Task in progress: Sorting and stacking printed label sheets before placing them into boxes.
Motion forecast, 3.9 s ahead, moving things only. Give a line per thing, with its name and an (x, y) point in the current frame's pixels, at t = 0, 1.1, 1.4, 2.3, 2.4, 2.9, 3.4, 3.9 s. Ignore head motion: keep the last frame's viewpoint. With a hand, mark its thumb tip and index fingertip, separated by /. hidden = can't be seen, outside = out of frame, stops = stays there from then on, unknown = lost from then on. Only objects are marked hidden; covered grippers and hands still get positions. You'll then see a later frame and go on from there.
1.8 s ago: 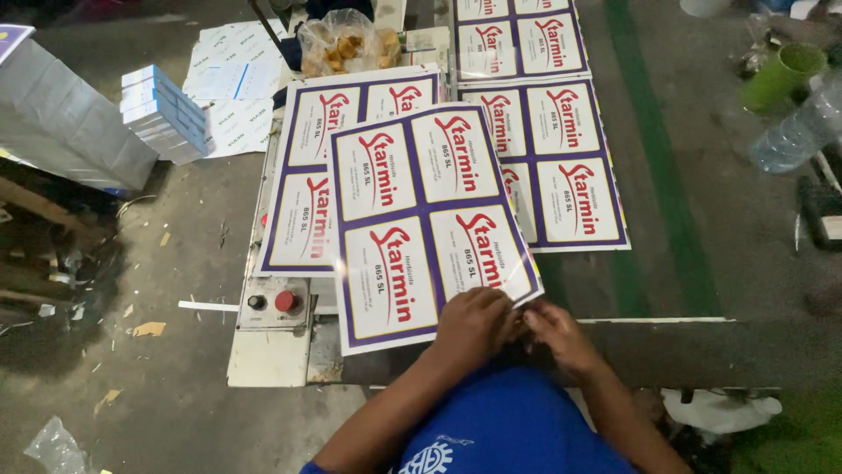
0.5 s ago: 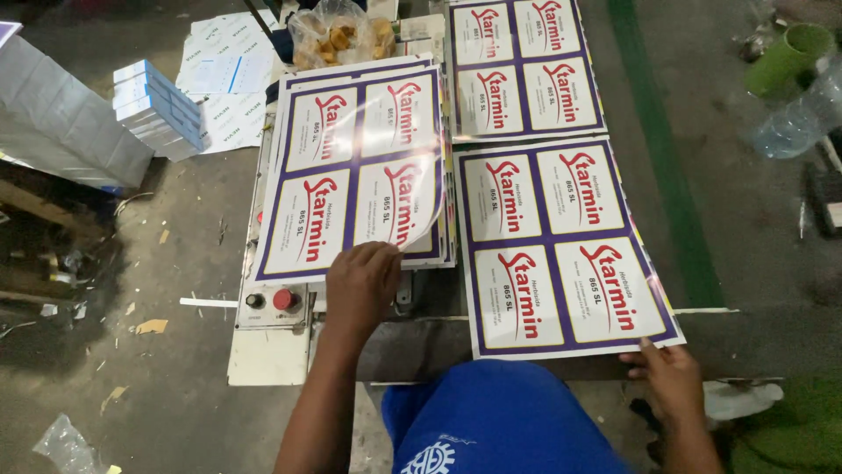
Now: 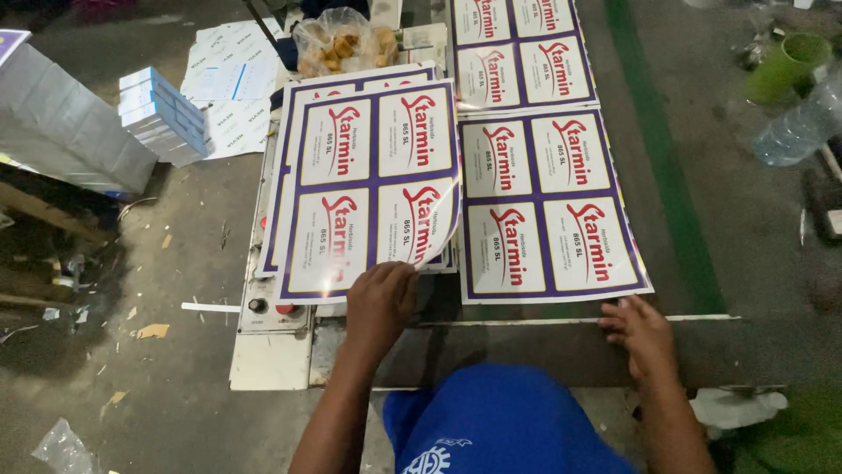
Starmin label sheet: (372, 187) (544, 229) (567, 241) (547, 211) (524, 99) stops
Starmin label sheet: hidden (356, 165) (356, 165) (361, 166) (369, 181) (434, 227) (524, 232) (568, 245)
Starmin label sheet: hidden hidden hidden hidden hidden (339, 162) (339, 162) (363, 160)
left hand: (415, 276)/(409, 272) (413, 282)/(395, 250) (398, 266)/(393, 253) (395, 256)/(391, 254) (408, 273)/(405, 269) (521, 324)/(513, 311) (403, 269)/(395, 247) (384, 251)/(379, 251)
right hand: (622, 300)/(617, 297) (627, 326)/(623, 321) (649, 341)/(644, 338) (613, 301)/(608, 299) (616, 306)/(610, 301) (531, 311)/(520, 314) (620, 316)/(615, 315) (651, 345)/(647, 338)

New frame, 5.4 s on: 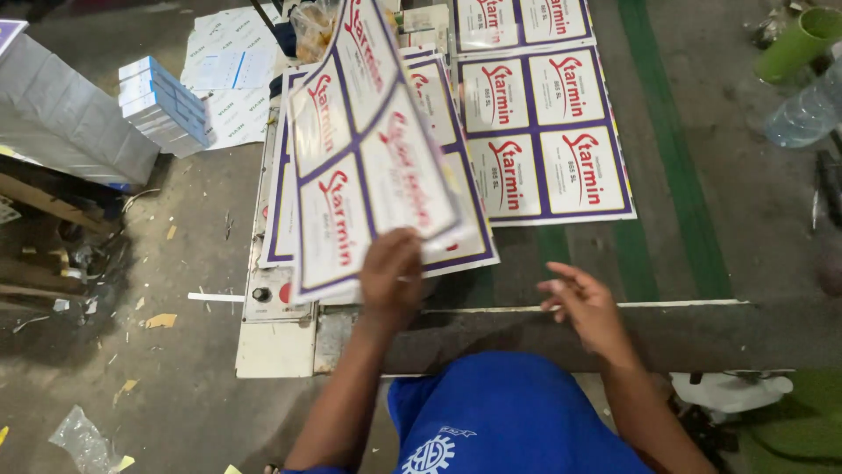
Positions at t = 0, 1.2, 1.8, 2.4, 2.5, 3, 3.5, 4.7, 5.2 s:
Starmin label sheet: (368, 158) (576, 224) (549, 177) outside stops
Starmin label sheet: (454, 191) (392, 162) (380, 171) (436, 203) (442, 204) (533, 219) (559, 230) (517, 55) (517, 55)
Starmin label sheet: hidden hidden hidden (327, 142) (327, 142) (327, 142) (339, 151) (417, 207) (502, 213)
left hand: (417, 251)/(417, 242) (417, 271)/(413, 267) (398, 263)/(395, 256) (494, 307)/(492, 291) (496, 306)/(490, 290) (418, 269)/(400, 242) (392, 238)/(388, 233) (518, 307)/(512, 288) (426, 267)/(408, 236)
right hand: (561, 283)/(556, 264) (655, 328)/(650, 324) (614, 266)/(605, 266) (529, 283)/(522, 283) (537, 286)/(533, 286) (627, 316)/(621, 311) (646, 333)/(641, 329) (524, 297)/(513, 293) (610, 296)/(604, 290)

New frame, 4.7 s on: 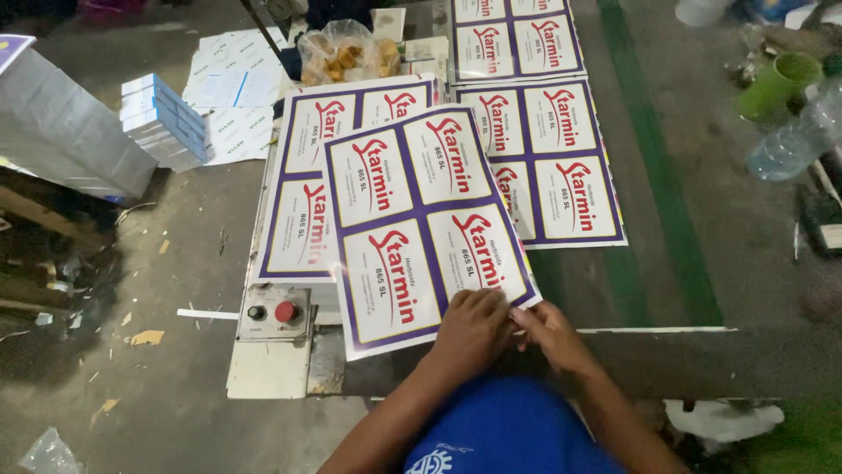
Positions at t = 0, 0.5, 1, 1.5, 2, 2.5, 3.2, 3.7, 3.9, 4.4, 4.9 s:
Starmin label sheet: (424, 224) (500, 232) (561, 244) (550, 222) (538, 82) stops
Starmin label sheet: (322, 165) (322, 165) (359, 166) (362, 169) (390, 186) (467, 220) (566, 248) (554, 234) (547, 219) (534, 162) (534, 162)
Starmin label sheet: hidden hidden hidden hidden hidden (348, 170) (361, 169) (373, 186) (371, 188) (414, 225) (481, 238)
left hand: (512, 326)/(506, 306) (422, 283)/(405, 253) (395, 256)/(393, 250) (371, 239)/(365, 233) (446, 295)/(444, 282) (471, 298)/(466, 280) (387, 257)/(382, 258) (405, 271)/(403, 268) (405, 269)/(403, 268) (492, 315)/(489, 306) (449, 286)/(446, 276)
right hand: (517, 316)/(506, 311) (600, 317)/(594, 311) (648, 350)/(645, 343) (621, 317)/(619, 311) (568, 316)/(564, 304) (550, 311)/(543, 306) (642, 351)/(638, 344) (626, 335)/(623, 329) (617, 307)/(614, 304) (542, 321)/(535, 306) (580, 317)/(574, 312)

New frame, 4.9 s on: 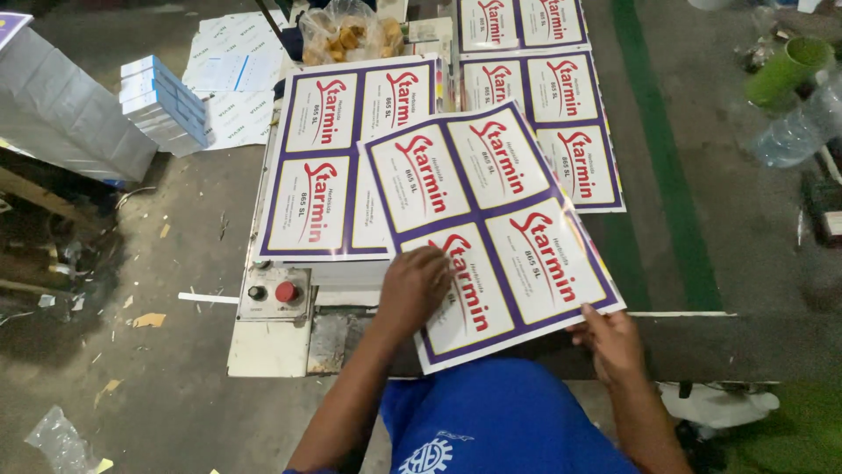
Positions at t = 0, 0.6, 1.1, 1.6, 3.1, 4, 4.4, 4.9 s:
Starmin label sheet: (484, 226) (564, 244) (554, 225) (521, 18) stops
Starmin label sheet: (353, 154) (365, 155) (376, 161) (366, 173) (570, 240) (523, 24) stops
Starmin label sheet: hidden hidden hidden hidden (365, 152) (386, 191) (437, 216) (541, 206)
left hand: (451, 276)/(447, 265) (399, 245)/(394, 245) (411, 259)/(409, 255) (417, 268)/(413, 261) (395, 237)/(390, 235) (453, 286)/(448, 283) (530, 328)/(524, 304) (409, 270)/(390, 239)
right hand: (582, 307)/(577, 302) (647, 337)/(644, 330) (626, 323)/(624, 319) (621, 289)/(612, 290) (652, 346)/(646, 340) (599, 308)/(593, 300) (538, 308)/(526, 313) (632, 322)/(626, 318)

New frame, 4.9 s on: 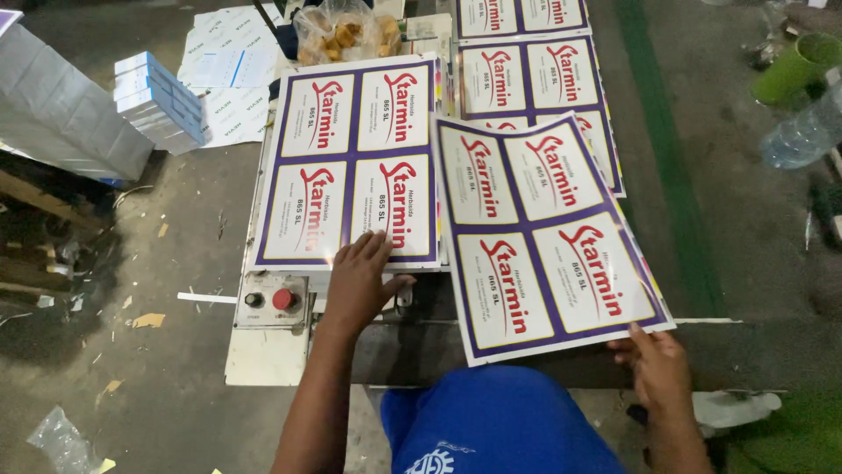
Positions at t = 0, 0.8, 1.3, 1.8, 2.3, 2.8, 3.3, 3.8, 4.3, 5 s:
Starmin label sheet: (539, 230) (570, 243) (535, 37) stops
Starmin label sheet: (355, 158) (374, 164) (378, 191) (437, 226) (513, 234) (575, 245) (566, 227) (543, 170) stops
Starmin label sheet: hidden hidden hidden (338, 159) (338, 159) (362, 157) (379, 165) (382, 193) (444, 238) (574, 249)
left hand: (407, 274)/(388, 242) (412, 263)/(407, 259) (423, 269)/(421, 264) (518, 320)/(512, 312) (429, 265)/(417, 246) (400, 250)/(398, 244) (409, 264)/(407, 261) (434, 292)/(431, 284) (512, 328)/(507, 312) (402, 263)/(401, 251)
right hand: (632, 325)/(626, 321) (649, 344)/(646, 341) (626, 287)/(618, 289) (538, 312)/(525, 307) (602, 319)/(596, 314) (648, 344)/(643, 338) (621, 331)/(617, 324) (597, 307)/(591, 299) (539, 313)/(532, 310) (657, 343)/(653, 336)

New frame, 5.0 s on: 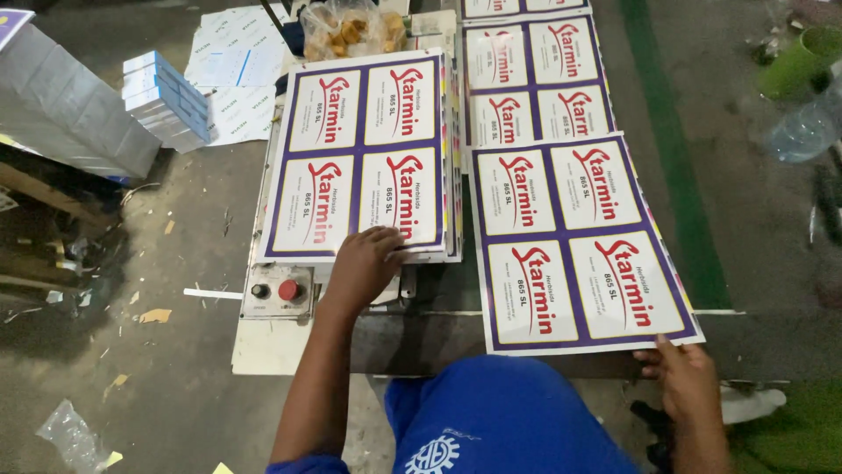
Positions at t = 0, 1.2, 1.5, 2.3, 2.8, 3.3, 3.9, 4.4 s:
Starmin label sheet: (575, 240) (536, 24) stops
Starmin label sheet: (362, 151) (358, 158) (410, 215) (575, 224) (567, 222) (562, 169) stops
Starmin label sheet: hidden (455, 223) (324, 256) (374, 184) (365, 179) (374, 183) (464, 206) (561, 226)
left hand: (404, 256)/(402, 243) (424, 258)/(422, 246) (517, 315)/(513, 297) (404, 257)/(389, 234) (395, 253)/(390, 244) (401, 260)/(397, 248) (496, 321)/(495, 302) (431, 265)/(407, 231)
right hand: (659, 337)/(655, 331) (591, 303)/(589, 294) (525, 306)/(515, 304) (662, 329)/(657, 322) (639, 336)/(635, 331) (618, 289)/(608, 286) (520, 308)/(514, 302) (623, 330)/(617, 321)

